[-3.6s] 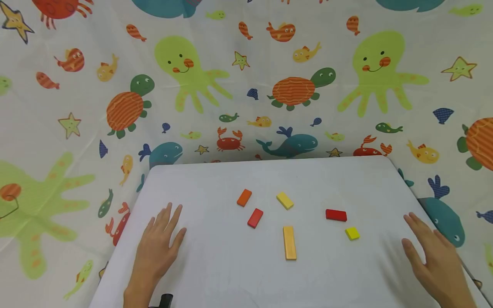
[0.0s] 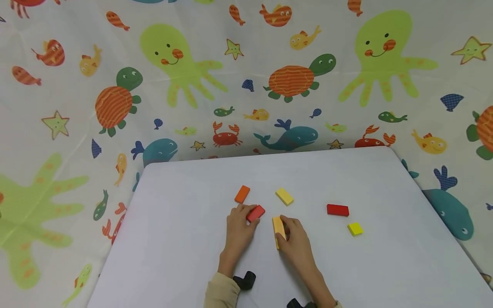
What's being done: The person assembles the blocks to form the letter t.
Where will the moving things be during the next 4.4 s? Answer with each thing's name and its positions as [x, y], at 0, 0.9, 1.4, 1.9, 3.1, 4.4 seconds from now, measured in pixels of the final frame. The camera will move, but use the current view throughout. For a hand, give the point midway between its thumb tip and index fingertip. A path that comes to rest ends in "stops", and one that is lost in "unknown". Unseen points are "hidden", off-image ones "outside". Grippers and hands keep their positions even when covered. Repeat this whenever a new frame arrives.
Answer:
long tan wooden block: [279, 231] [270, 223] stops
left hand: [254, 214] [256, 208] [257, 207] [258, 206] [260, 208] [262, 207]
right hand: [275, 228] [267, 220] [266, 220] [267, 219] [265, 222] [268, 220]

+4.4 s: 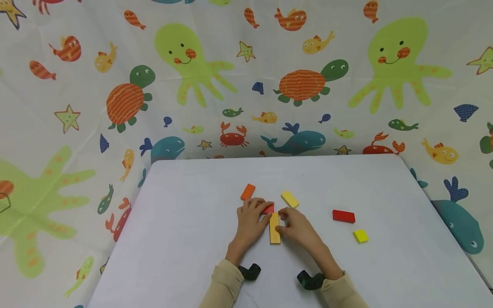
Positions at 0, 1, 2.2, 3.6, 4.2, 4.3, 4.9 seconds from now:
pale yellow rectangular block: [290, 199] [290, 199] [282, 207] stops
right hand: [274, 222] [284, 199] [280, 208] [274, 211] stops

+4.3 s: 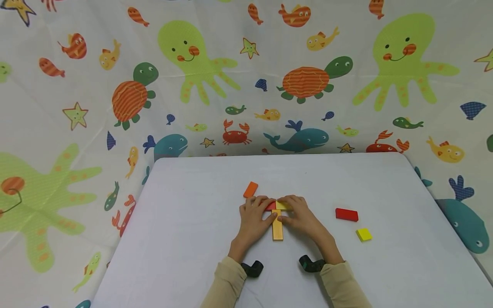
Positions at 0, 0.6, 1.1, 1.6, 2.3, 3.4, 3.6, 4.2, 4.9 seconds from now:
left hand: [272, 208] [272, 208] [272, 208] [270, 207] [267, 205] [255, 187] [252, 186] [248, 185] [253, 184]

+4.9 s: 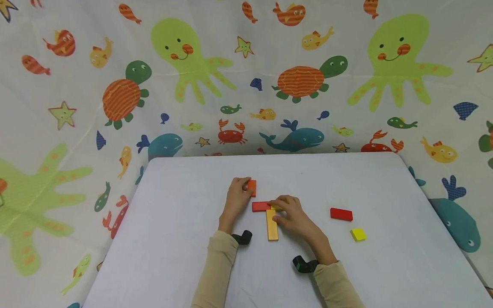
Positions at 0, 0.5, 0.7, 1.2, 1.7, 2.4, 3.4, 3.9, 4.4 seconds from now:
orange rectangular block: [252, 188] [256, 189] [258, 189] [263, 190] [267, 191] stops
left hand: [248, 184] [253, 186] [254, 186] [260, 188] [263, 188] [265, 190] [265, 198] stops

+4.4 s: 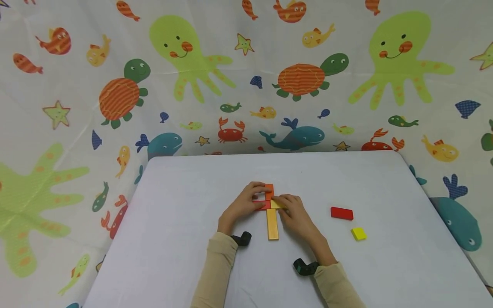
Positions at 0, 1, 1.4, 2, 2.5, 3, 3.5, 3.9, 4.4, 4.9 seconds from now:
right hand: [272, 205] [268, 208] [268, 209] [268, 209] [268, 208] [268, 208] [271, 208] [275, 208] [286, 208] [286, 210]

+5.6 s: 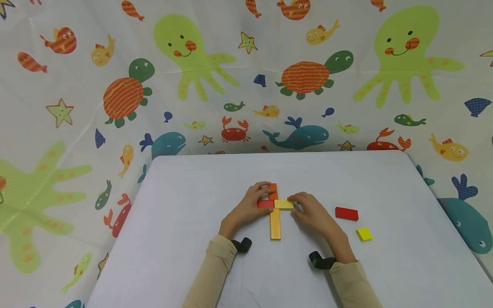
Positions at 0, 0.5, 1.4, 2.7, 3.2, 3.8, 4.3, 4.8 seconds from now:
left hand: [271, 201] [267, 202] [261, 205] [273, 237] [274, 237] [274, 237] [273, 223] [272, 208]
right hand: [286, 208] [287, 206] [286, 206] [299, 209] [315, 217] [339, 228] [352, 232] [358, 235]

